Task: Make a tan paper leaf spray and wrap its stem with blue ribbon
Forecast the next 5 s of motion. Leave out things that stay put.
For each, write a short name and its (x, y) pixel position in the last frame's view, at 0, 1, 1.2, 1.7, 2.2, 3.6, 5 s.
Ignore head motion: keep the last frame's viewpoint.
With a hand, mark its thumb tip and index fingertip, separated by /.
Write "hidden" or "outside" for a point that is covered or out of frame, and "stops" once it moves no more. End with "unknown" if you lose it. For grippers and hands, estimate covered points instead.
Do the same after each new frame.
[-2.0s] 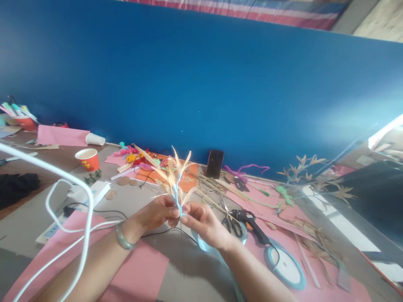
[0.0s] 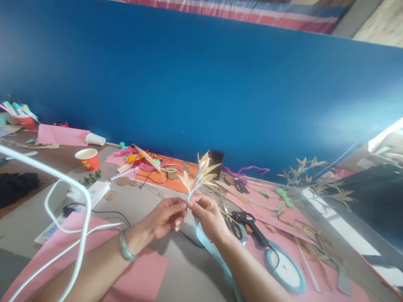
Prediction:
tan paper leaf spray: (197, 179) (199, 180) (199, 181) (195, 185) (188, 188) (177, 187) (175, 187)
light blue ribbon: (211, 247) (213, 249) (213, 249) (214, 251) (215, 253) (207, 246) (236, 256)
left hand: (187, 203)/(183, 209) (185, 202)/(183, 211) (186, 202)/(186, 210) (184, 200)/(180, 208) (184, 212)/(184, 212) (182, 213)/(180, 211) (180, 208)/(176, 209)
right hand: (188, 200)/(190, 205) (187, 203)/(189, 207) (188, 203)/(189, 207) (180, 211)/(183, 216) (181, 220)/(181, 221) (183, 224)/(183, 223) (184, 212)/(184, 219)

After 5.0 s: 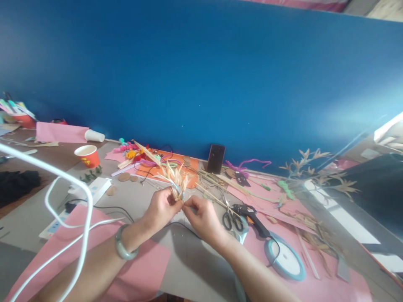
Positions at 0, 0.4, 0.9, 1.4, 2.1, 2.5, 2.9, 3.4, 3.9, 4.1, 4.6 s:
tan paper leaf spray: (176, 181) (181, 177) (173, 184) (179, 178) (171, 173) (188, 169) (188, 173) (184, 171) (180, 168) (181, 170) (174, 171)
light blue ribbon: (238, 247) (209, 241) (203, 260) (219, 258) (234, 240) (205, 255) (201, 259) (206, 261) (208, 254) (197, 261) (196, 264)
left hand: (182, 202)/(177, 203) (185, 204)/(179, 204) (181, 216)/(166, 221) (186, 201)/(179, 205) (180, 191)/(175, 198) (181, 202)/(185, 202) (181, 208)/(186, 209) (184, 199)/(182, 200) (181, 191)/(177, 193) (179, 198)/(182, 196) (179, 199)/(180, 201)
right hand: (185, 206)/(186, 212) (181, 202)/(185, 209) (180, 219)/(183, 218) (185, 205)/(189, 209) (182, 194)/(184, 203) (179, 201)/(189, 205) (178, 211)/(189, 212) (180, 199)/(187, 205) (180, 195)/(181, 201) (177, 196)/(184, 202) (177, 202)/(186, 207)

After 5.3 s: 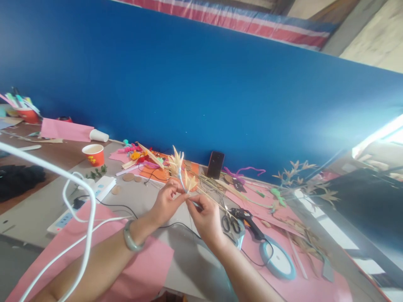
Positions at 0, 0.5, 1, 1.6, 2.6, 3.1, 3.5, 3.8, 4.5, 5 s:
tan paper leaf spray: (181, 174) (188, 169) (189, 172) (189, 171) (189, 171) (179, 169) (191, 170) (196, 170) (183, 173) (196, 172)
light blue ribbon: (230, 260) (203, 260) (215, 264) (212, 246) (204, 248) (237, 246) (208, 252) (206, 250) (238, 248) (208, 252)
left hand: (188, 193)/(185, 196) (188, 198)/(192, 201) (190, 198)/(186, 204) (189, 193)/(186, 199) (188, 196)/(190, 200) (189, 193)/(185, 197) (188, 193)/(180, 196) (189, 194)/(185, 197) (189, 197)/(184, 197) (189, 195)/(187, 198)
right hand: (189, 199)/(188, 204) (188, 199)/(191, 205) (190, 199)/(192, 212) (186, 200)/(188, 205) stops

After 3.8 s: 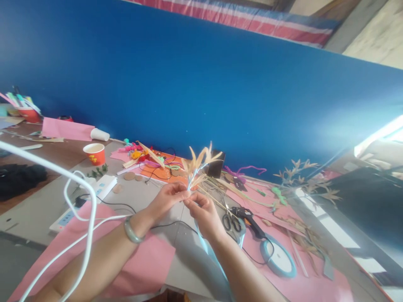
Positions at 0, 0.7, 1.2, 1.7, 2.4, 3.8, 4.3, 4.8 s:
tan paper leaf spray: (196, 169) (183, 172) (197, 171) (196, 173) (196, 173) (182, 170) (181, 175) (175, 174)
light blue ribbon: (207, 248) (239, 246) (209, 250) (215, 257) (216, 253) (211, 267) (210, 265) (213, 259)

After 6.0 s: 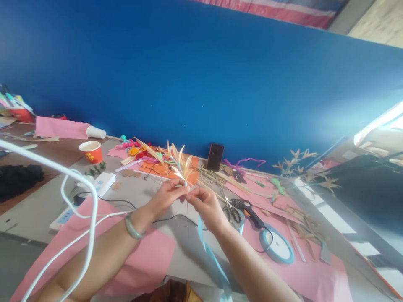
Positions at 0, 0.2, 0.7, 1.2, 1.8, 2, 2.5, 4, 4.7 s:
tan paper leaf spray: (181, 167) (182, 167) (185, 165) (192, 165) (183, 162) (187, 161) (191, 163) (181, 172) (192, 163)
light blue ribbon: (209, 253) (208, 253) (219, 255) (209, 251) (215, 254) (209, 253) (210, 254) (215, 253) (210, 255)
left hand: (191, 188)/(188, 192) (191, 191)/(193, 194) (192, 191)/(184, 196) (190, 189)/(193, 193) (191, 188)/(183, 192) (190, 188)/(184, 192) (191, 193)/(192, 195) (189, 196)/(186, 201) (193, 194)/(194, 196)

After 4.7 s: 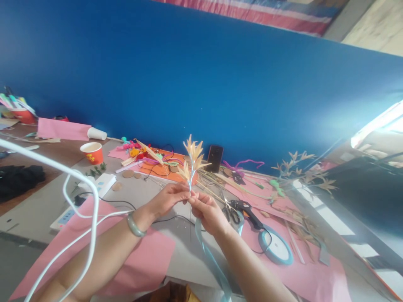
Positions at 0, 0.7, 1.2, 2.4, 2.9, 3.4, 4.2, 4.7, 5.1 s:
tan paper leaf spray: (191, 164) (185, 165) (187, 162) (190, 166) (185, 165) (186, 165) (189, 172) stops
light blue ribbon: (208, 254) (225, 263) (220, 254) (220, 247) (217, 240) (222, 241) (240, 225) (243, 227) (240, 218)
left hand: (192, 194)/(194, 197) (193, 193)/(187, 195) (192, 191)/(185, 193) (191, 194)/(188, 197) (192, 193)/(188, 195) stops
right hand: (190, 196)/(192, 203) (188, 196)/(188, 202) (186, 195)/(188, 199) (187, 198)/(192, 201) (188, 195)/(195, 200) (188, 197)/(193, 201) (249, 193)/(246, 196) unknown

